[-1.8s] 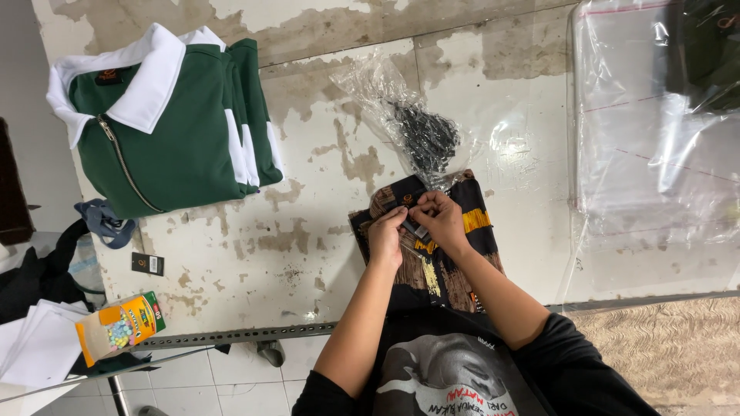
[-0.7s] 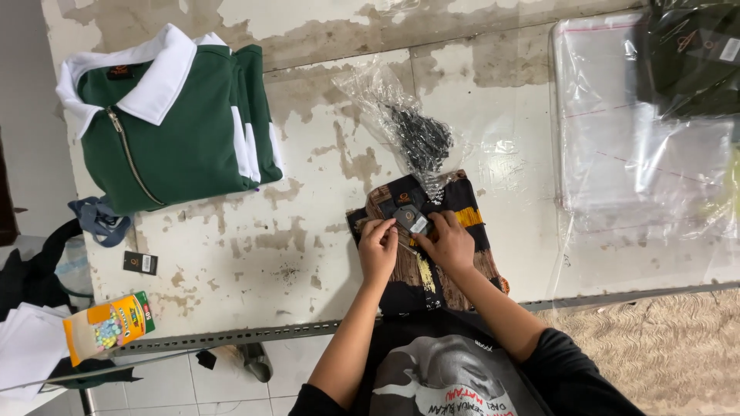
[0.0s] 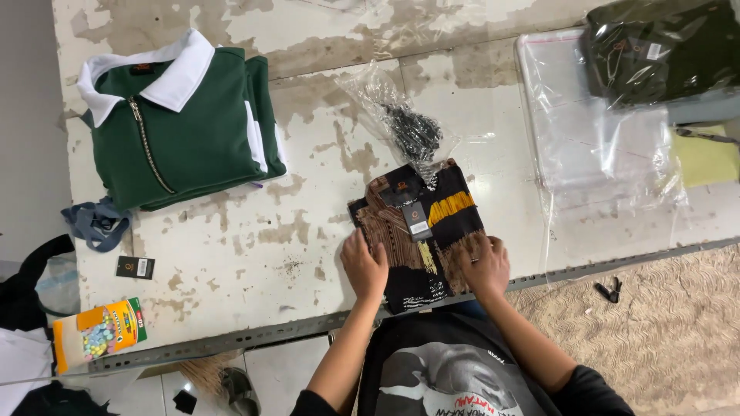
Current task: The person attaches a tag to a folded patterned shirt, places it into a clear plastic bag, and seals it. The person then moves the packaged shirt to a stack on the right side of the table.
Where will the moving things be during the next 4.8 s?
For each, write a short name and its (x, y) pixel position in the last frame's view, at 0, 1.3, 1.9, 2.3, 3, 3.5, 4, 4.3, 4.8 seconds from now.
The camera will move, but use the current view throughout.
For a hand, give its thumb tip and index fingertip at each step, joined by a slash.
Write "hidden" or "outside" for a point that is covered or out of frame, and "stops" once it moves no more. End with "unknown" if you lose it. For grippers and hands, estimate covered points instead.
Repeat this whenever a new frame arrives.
clear bag of black tag strings: (405, 125) (405, 125) (405, 125) (381, 140) (237, 245) stops
clear plastic packaging bag: hidden hidden hidden hidden (441, 128) (394, 189) (400, 207) (399, 192) (381, 152)
left hand: (381, 243)/(360, 228) (436, 304)/(427, 303) (401, 301)/(393, 297) (361, 286)/(352, 280) (226, 242)/(192, 277) (368, 237)/(369, 222) (406, 263)/(369, 235) (363, 253)/(372, 244) (351, 208)/(339, 205)
right hand: (462, 249)/(476, 240) (595, 253)/(621, 229) (445, 150)/(444, 130) (369, 126)/(365, 114) (416, 139)/(411, 137) (392, 233)/(389, 222) (408, 249)/(401, 246) (454, 172)/(453, 168) (449, 193)/(451, 191)

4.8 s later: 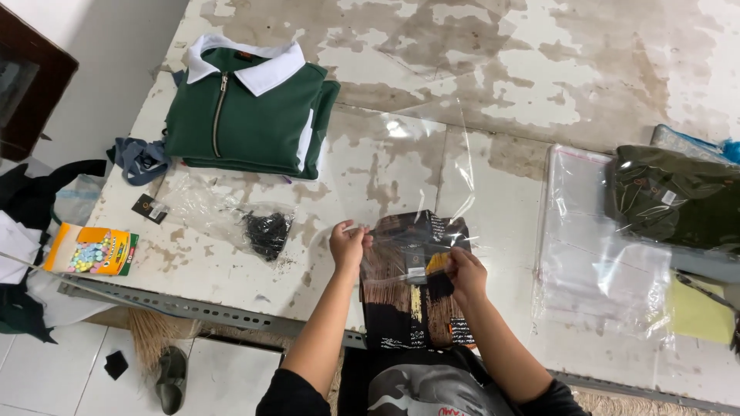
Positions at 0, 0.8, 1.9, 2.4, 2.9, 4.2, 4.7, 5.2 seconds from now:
folded brown, black and yellow patterned shirt: (416, 283) (418, 283) (447, 301) (451, 302) (455, 302) (449, 301) stops
black hang tag with barcode: (416, 266) (416, 266) (437, 292) (440, 296) (446, 294) (443, 292) (441, 294) (437, 290)
clear plastic packaging bag: (407, 191) (396, 195) (399, 191) (415, 165) (424, 143) (499, 142) (432, 185) (420, 180)
left hand: (362, 229)/(352, 223) (398, 255)/(399, 229) (403, 226)/(398, 223) (363, 183)/(371, 177) (432, 186)/(418, 215) (475, 179)/(464, 156) (409, 225)/(409, 217) (408, 225)/(408, 221)
right hand: (453, 249)/(456, 249) (447, 267)/(462, 261) (443, 262)/(445, 249) (454, 265)/(451, 254) (454, 251)/(453, 241) (455, 260)/(458, 246) (451, 260)/(450, 250) (445, 249)/(441, 240)

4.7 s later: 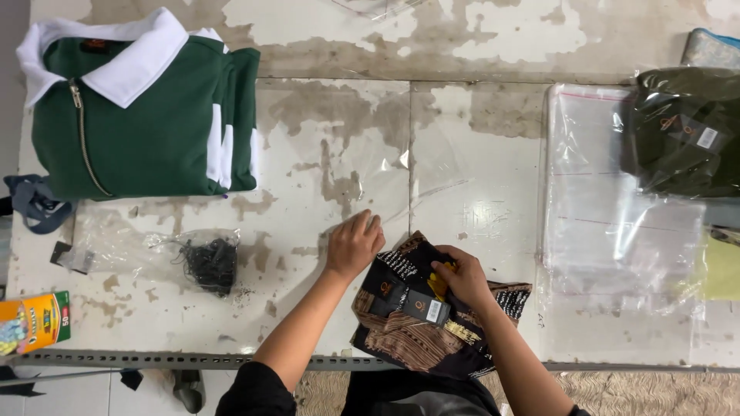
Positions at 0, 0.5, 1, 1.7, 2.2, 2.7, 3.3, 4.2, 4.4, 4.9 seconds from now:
folded brown, black and yellow patterned shirt: (435, 310) (428, 309) (440, 279) (454, 255) (452, 255) (443, 258) (427, 259) (411, 253) stops
black hang tag with barcode: (425, 307) (420, 305) (430, 268) (437, 249) (436, 252) (428, 252) (411, 248) (409, 240) (405, 237) (401, 238)
clear plastic packaging bag: (399, 173) (381, 174) (374, 173) (358, 185) (354, 188) (348, 188) (354, 188) (354, 191) (356, 186) (366, 179)
left hand: (379, 229)/(377, 218) (376, 233)/(374, 227) (376, 252)/(375, 240) (366, 252)/(362, 254) (352, 247)/(352, 254) (349, 249)/(339, 252) (352, 256)/(345, 247) (346, 257)/(328, 244) (344, 257)/(335, 238) (338, 255)/(338, 237)
right hand: (433, 265)/(432, 250) (425, 253)/(420, 240) (444, 210)/(451, 207) (397, 293)/(414, 270) (413, 289)/(403, 276) (392, 294)/(396, 260) (380, 269)/(370, 252) (466, 231)/(475, 216) (455, 216)/(457, 206) (448, 185)/(452, 181)

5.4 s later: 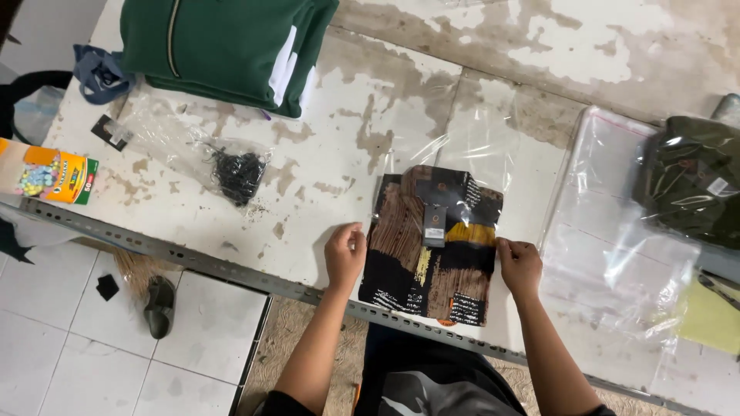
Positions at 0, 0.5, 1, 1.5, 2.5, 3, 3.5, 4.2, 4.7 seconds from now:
folded brown, black and yellow patterned shirt: (431, 245) (433, 247) (429, 269) (431, 265) (428, 261) (433, 255) (433, 230) (417, 207) (410, 188)
black hang tag with barcode: (435, 225) (433, 227) (424, 252) (428, 255) (427, 254) (435, 245) (433, 225) (420, 202) (412, 183)
clear plastic packaging bag: (444, 179) (441, 185) (441, 202) (432, 205) (434, 210) (445, 204) (443, 195) (423, 194) (414, 192)
left hand: (359, 233)/(362, 225) (376, 215)/(373, 215) (363, 257)/(359, 263) (385, 308)/(356, 291) (411, 316)/(417, 296) (416, 290)/(407, 269) (417, 280)/(397, 279) (418, 273)/(395, 250) (415, 275)/(399, 251)
right hand: (501, 240)/(501, 241) (496, 213)/(496, 208) (489, 252)/(501, 236) (474, 309)/(491, 305) (450, 306)/(447, 292) (451, 314)/(448, 294) (446, 279)/(446, 261) (447, 267)/(444, 257) (426, 238)/(423, 227)

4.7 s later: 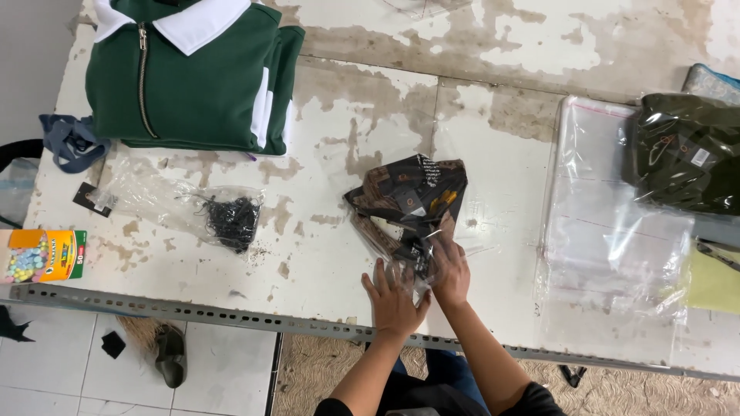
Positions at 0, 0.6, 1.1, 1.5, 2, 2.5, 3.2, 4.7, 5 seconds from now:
folded brown, black and yellow patterned shirt: (410, 208) (392, 177) (391, 166) (405, 194) (420, 199) (426, 207) (439, 218) (448, 218) (448, 230)
black hang tag with barcode: (412, 203) (396, 174) (401, 176) (405, 178) (415, 179) (425, 186) hidden (438, 195) (441, 204)
clear plastic packaging bag: (414, 208) (402, 191) (397, 186) (412, 209) (421, 214) (426, 222) (439, 226) (449, 228) (449, 240)
left hand: (429, 292)/(408, 269) (430, 289)/(412, 272) (429, 288)/(411, 260) (431, 297)/(416, 271) (421, 297)/(401, 267) (424, 299)/(389, 272) (473, 204)/(481, 188) (403, 280)/(382, 273) (402, 284)/(405, 276)
right hand: (434, 253)/(429, 243) (422, 220)/(422, 206) (416, 196)/(412, 182) (398, 263)/(395, 248) (434, 254)/(469, 226) (436, 273)/(456, 242) (441, 264)/(455, 238) (524, 269)/(530, 267) (509, 272)/(501, 271)

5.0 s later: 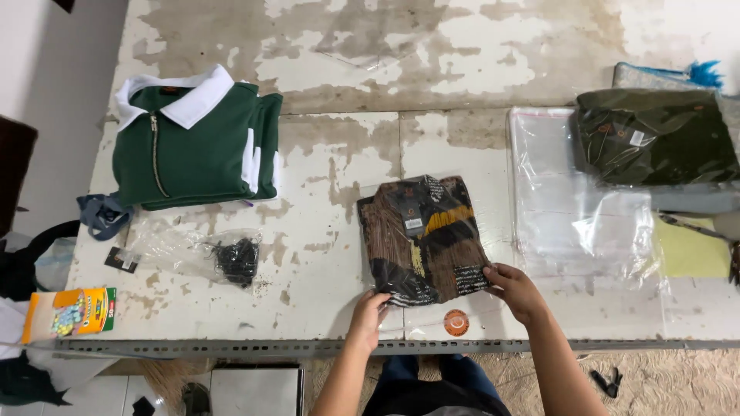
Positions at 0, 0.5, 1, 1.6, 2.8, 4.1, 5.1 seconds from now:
folded brown, black and yellow patterned shirt: (423, 240) (439, 290) (426, 248) (428, 268) (425, 237) stops
black hang tag with barcode: (413, 218) (430, 263) (416, 219) (412, 250) hidden hidden hidden
clear plastic packaging bag: (425, 250) (439, 294) (428, 258) (430, 281) (431, 247) (427, 241) (431, 236)
left hand: (388, 294)/(391, 288) (396, 334)/(396, 335) (381, 294)/(386, 302) (410, 321)/(415, 313) (431, 313)/(419, 281) (434, 314)/(431, 295) (420, 219)/(410, 193)
right hand: (485, 271)/(480, 271) (494, 313)/(493, 319) (492, 293)/(489, 296) (450, 343)/(433, 306) (496, 303)/(509, 293) (430, 279)/(424, 258) (442, 282)/(437, 254)

